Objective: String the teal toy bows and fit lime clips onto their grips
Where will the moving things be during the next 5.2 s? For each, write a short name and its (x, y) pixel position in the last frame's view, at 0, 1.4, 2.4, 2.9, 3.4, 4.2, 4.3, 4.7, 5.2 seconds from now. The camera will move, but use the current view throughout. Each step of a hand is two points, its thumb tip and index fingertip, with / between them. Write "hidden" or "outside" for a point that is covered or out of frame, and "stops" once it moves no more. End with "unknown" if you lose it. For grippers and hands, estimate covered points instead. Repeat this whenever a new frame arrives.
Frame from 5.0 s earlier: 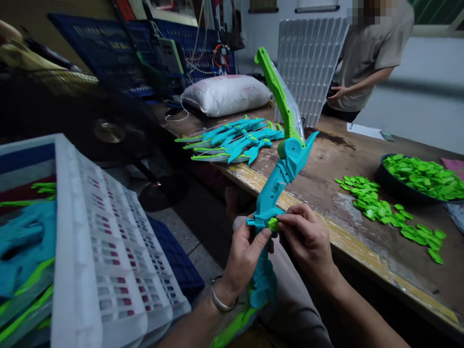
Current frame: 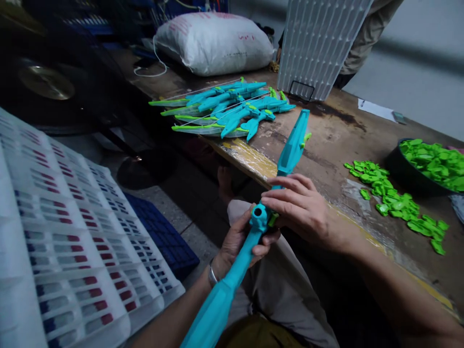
teal toy bow with lime tips: (260, 217) (278, 259) (275, 311) (279, 303) (259, 312) (298, 303) (298, 303) (308, 299) (317, 301)
lime plastic clip: hidden hidden (277, 323) (284, 313) (288, 312) (295, 312) (295, 312) hidden hidden
white bowstring: hidden hidden outside (431, 310) (316, 316) (410, 346) outside (412, 323) (415, 262)
left hand: (258, 208)/(272, 217) (286, 250)/(281, 256) (280, 306)/(276, 286) (294, 325)/(291, 290) (318, 283)/(329, 282) unknown
right hand: (273, 219)/(257, 204) (278, 269)/(283, 267) (463, 275)/outside unknown

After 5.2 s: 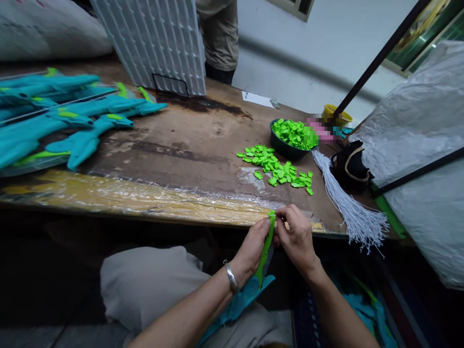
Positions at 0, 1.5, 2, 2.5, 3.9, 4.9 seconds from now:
teal toy bow with lime tips: (226, 315) (236, 311) (221, 317) (214, 320) outside outside
white bowstring: (283, 220) hidden (170, 312) outside hidden hidden

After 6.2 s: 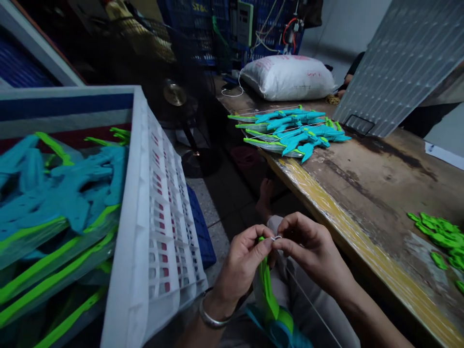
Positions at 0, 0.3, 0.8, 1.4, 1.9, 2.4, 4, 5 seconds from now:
teal toy bow with lime tips: (286, 334) (291, 339) (291, 336) (290, 335) (287, 336) (287, 336) (364, 137) (307, 116)
white bowstring: (308, 302) (310, 304) (312, 313) (311, 314) (271, 247) (302, 312) (383, 89) hidden
left hand: (273, 238)/(274, 244) (276, 244)/(275, 250) (272, 242)/(273, 252) (266, 238)/(270, 252) (268, 242)/(267, 249) (266, 244)/(265, 253) (246, 98)/(251, 104) (100, 129)/(84, 121)
right hand: (272, 240)/(280, 243) (273, 249)/(282, 250) (279, 246)/(280, 256) (280, 244)/(276, 253) (276, 239)/(274, 248) (275, 243)/(268, 249) (298, 226)/(293, 220) unknown

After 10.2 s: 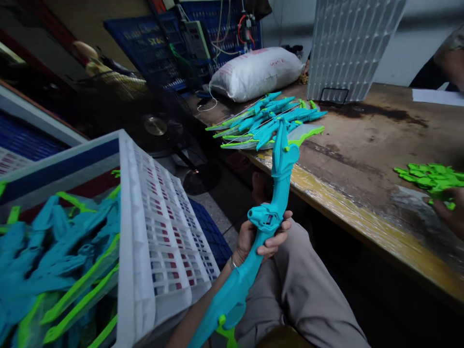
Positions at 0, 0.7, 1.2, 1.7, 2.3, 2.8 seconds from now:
teal toy bow with lime tips: (265, 218) (279, 218) (284, 213) (293, 217) (300, 225) (314, 246)
lime plastic clip: (450, 204) (294, 222) (301, 221) (304, 224) (313, 229) hidden
left hand: (270, 217)/(286, 212) (283, 217)/(293, 224) (287, 214)/(297, 218) (296, 211)/(301, 220) (299, 215)/(308, 231) (315, 234)/(312, 243)
right hand: (422, 189)/(433, 202) (301, 229)/(294, 217) (310, 224)/(297, 218) (310, 222)/(302, 226) (314, 222)/(304, 224) (318, 263)/(322, 257)

